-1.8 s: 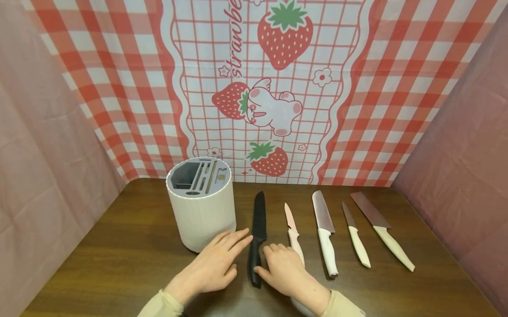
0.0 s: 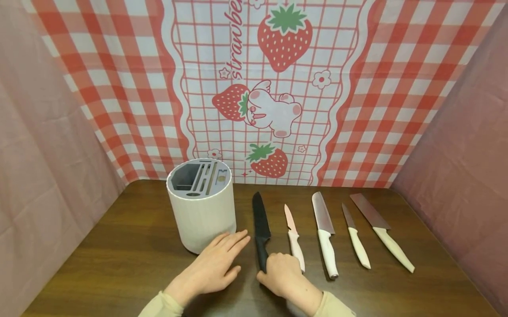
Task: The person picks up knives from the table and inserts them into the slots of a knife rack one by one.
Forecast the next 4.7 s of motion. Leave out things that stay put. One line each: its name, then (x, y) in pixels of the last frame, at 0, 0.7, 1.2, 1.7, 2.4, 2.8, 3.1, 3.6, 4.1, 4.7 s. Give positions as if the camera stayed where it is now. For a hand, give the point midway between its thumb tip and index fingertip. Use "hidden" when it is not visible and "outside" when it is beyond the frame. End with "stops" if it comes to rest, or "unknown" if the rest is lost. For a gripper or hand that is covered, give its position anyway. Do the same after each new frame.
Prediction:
black knife: (261, 236) (270, 228) (272, 221) (271, 214) (269, 206) (269, 203) (269, 204) (269, 207) (269, 213) (271, 217)
left hand: (250, 251) (249, 251) (251, 244) (252, 233) (250, 224) (256, 219) (259, 217) (266, 208) (269, 204) (277, 207)
right hand: (271, 272) (286, 251) (292, 237) (288, 223) (284, 207) (281, 200) (281, 198) (280, 194) (279, 188) (278, 184)

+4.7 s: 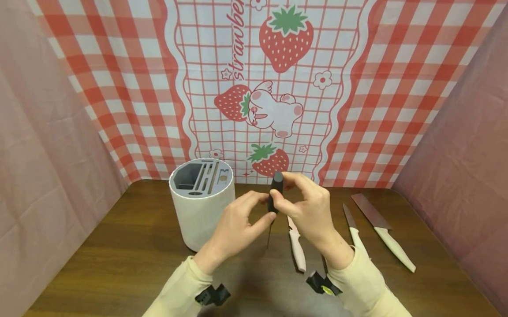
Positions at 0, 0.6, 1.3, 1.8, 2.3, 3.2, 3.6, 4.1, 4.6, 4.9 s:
black knife: (272, 216) (275, 225) (273, 229) (269, 229) (266, 230) (257, 221) (250, 213) (238, 200) (228, 189) (221, 181)
left hand: (278, 206) (285, 208) (283, 207) (278, 206) (273, 209) (260, 201) (250, 196) (236, 188) (223, 178) (215, 174)
right hand: (279, 183) (283, 179) (283, 180) (289, 184) (295, 197) (302, 216) (301, 227) (299, 241) (299, 251) (299, 251)

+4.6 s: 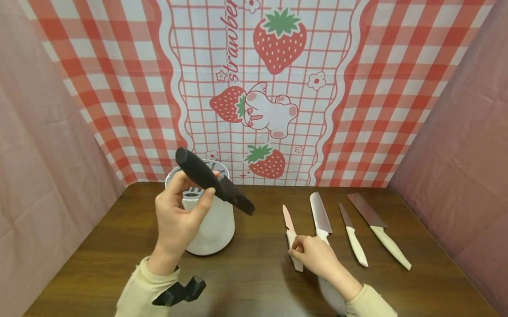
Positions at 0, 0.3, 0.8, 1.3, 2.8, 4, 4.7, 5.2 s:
black knife: (222, 189) (215, 181) (201, 175) (183, 165) (153, 162) (179, 163) (188, 159) (192, 157)
left hand: (218, 179) (210, 174) (192, 166) (170, 158) (142, 154) (174, 154) (187, 148) (189, 143)

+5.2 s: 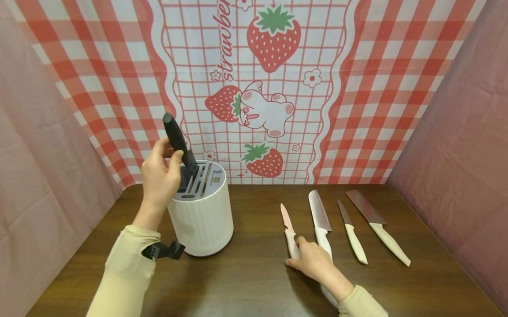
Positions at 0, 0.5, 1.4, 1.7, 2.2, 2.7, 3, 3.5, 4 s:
black knife: (187, 158) (190, 161) (193, 167) stops
small pink paring knife: (291, 235) (291, 235) (289, 235) (289, 235) (288, 235) (290, 232) (290, 231) (291, 226) (291, 223)
left hand: (184, 144) (188, 146) (196, 152) stops
right hand: (295, 252) (296, 252) (297, 254) (297, 254) (297, 254) (301, 249) (303, 245) (306, 237) (305, 230)

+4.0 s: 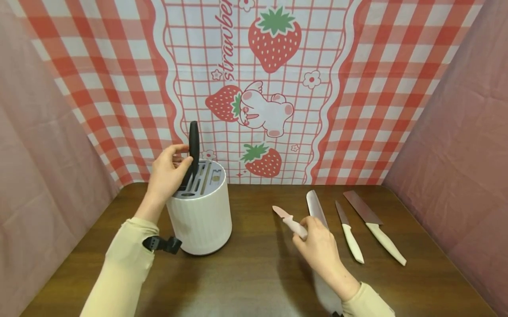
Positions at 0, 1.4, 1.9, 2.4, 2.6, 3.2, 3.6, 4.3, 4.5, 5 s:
small pink paring knife: (290, 222) (290, 211) (289, 208) (288, 209) (286, 209) (288, 212) (285, 219) (279, 226) stops
left hand: (196, 152) (226, 172) (241, 181) (249, 190) (252, 193) (267, 204) (274, 209) (282, 215) stops
right hand: (303, 229) (302, 209) (301, 203) (299, 198) (296, 199) (297, 194) (294, 192) (288, 197) (287, 200) (285, 203)

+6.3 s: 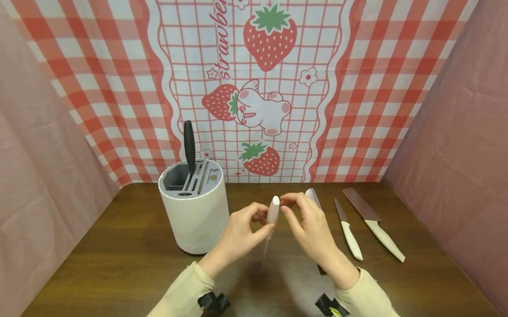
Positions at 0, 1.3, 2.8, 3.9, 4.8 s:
small pink paring knife: (269, 231) (249, 218) (213, 189) (182, 172) (167, 165)
left hand: (276, 219) (253, 203) (206, 181) (172, 167) (158, 163)
right hand: (287, 203) (296, 213) (304, 230) (315, 235) (326, 245)

